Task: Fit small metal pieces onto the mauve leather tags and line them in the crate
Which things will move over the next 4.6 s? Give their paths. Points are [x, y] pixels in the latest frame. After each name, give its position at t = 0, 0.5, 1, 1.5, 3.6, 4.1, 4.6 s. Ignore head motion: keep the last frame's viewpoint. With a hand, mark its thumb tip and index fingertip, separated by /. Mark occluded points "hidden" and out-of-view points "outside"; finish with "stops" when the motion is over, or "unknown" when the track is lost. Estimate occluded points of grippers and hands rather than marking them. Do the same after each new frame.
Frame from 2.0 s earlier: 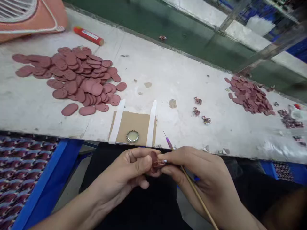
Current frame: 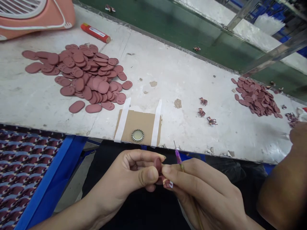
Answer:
wooden glue stick with purple tip: [188, 188] [183, 173] [177, 167] [177, 154] hidden hidden [174, 185]
mauve oval tag: [158, 169] [157, 167] [153, 165] [135, 154] [128, 183] [131, 183] [131, 179]
small maroon and silver piece: [166, 183] [166, 186] [162, 183] [145, 167] [136, 204] [139, 204] [145, 198]
left hand: [163, 169]/[164, 161] [163, 173]/[164, 163] [158, 171]/[160, 161] [141, 163]/[142, 142] [138, 204]/[137, 173] [140, 201]/[138, 171] [143, 199]/[140, 168]
right hand: [174, 178]/[164, 176] [173, 178]/[165, 176] [169, 175]/[158, 173] [161, 168]/[158, 155] unknown

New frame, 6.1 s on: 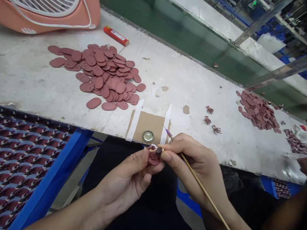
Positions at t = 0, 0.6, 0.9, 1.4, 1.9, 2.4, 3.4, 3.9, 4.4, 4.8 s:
wooden glue stick with purple tip: [198, 180] [195, 180] [195, 179] [200, 177] [197, 184] [175, 150] hidden hidden [192, 144] [192, 159]
mauve oval tag: [154, 158] [151, 157] [152, 156] [155, 156] [161, 163] [155, 142] outside hidden hidden hidden
small maroon and silver piece: [155, 149] [152, 148] [152, 148] [162, 157] [170, 182] [144, 146] hidden hidden hidden hidden
mauve oval tag: [94, 103] [94, 103] [94, 103] [94, 103] [94, 103] [94, 103] [94, 103] [94, 103] [85, 101] [152, 143]
left hand: [153, 156]/[153, 153] [151, 153]/[150, 151] [151, 152]/[150, 151] [155, 156]/[160, 150] [165, 172]/[165, 151] [149, 147]/[146, 142] outside [11, 139]/[14, 127] [83, 107]/[84, 103] [145, 143]/[142, 154]
right hand: [162, 153]/[159, 153] [159, 150]/[155, 151] [160, 150]/[156, 150] [171, 159]/[168, 142] [175, 167]/[172, 160] [156, 157]/[155, 151] unknown

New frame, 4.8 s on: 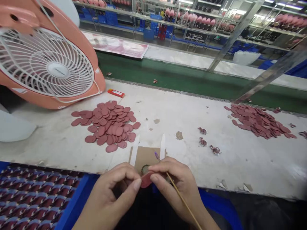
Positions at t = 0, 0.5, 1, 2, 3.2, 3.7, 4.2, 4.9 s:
wooden glue stick with purple tip: [179, 193] [212, 207] [189, 176] [203, 216] [207, 186] [188, 172] [196, 201] [186, 172]
mauve oval tag: [146, 180] [144, 209] [126, 191] [146, 192] [134, 187] [134, 186] [140, 190] [134, 187]
left hand: [140, 181]/[140, 192] [139, 204]/[150, 205] [122, 188]/[134, 183] [143, 193]/[151, 183] [132, 185]/[137, 178] [133, 186]/[137, 177] [139, 189]/[143, 180] [134, 186]/[138, 178]
right hand: [154, 176]/[150, 172] [165, 181]/[156, 167] [158, 171]/[154, 176] [178, 219]/[164, 210] [164, 173]/[158, 177] [158, 168]/[154, 175] [163, 197]/[154, 197] [156, 168]/[152, 174]

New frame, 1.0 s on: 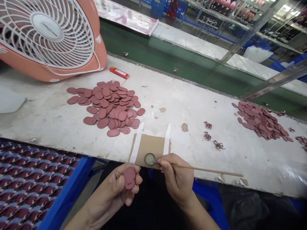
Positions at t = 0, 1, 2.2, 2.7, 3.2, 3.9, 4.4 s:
wooden glue stick with purple tip: [199, 169] [229, 217] [223, 182] [198, 165] [216, 199] [197, 165] [220, 179]
mauve oval tag: [130, 178] [152, 181] [137, 175] [137, 174] [145, 178] [138, 175] [140, 175]
left hand: [127, 176]/[138, 171] [150, 182]/[157, 172] [137, 173]/[141, 166] [137, 174]/[141, 165] [144, 178]/[148, 169] [139, 174]/[142, 166] [140, 176]/[143, 168]
right hand: [164, 161]/[159, 165] [199, 218]/[177, 204] [173, 164]/[164, 167] [165, 158]/[159, 164] [177, 190]/[162, 188] [163, 158]/[156, 163] [180, 168]/[166, 172]

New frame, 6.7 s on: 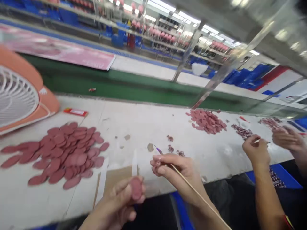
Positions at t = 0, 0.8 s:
wooden glue stick with purple tip: [192, 187] [180, 215]
mauve oval tag: [136, 188] [142, 203]
small maroon and silver piece: [157, 166] [148, 198]
left hand: [134, 185]/[136, 195] [142, 197]/[149, 201]
right hand: [157, 168]/[153, 163] [149, 205]/[146, 198]

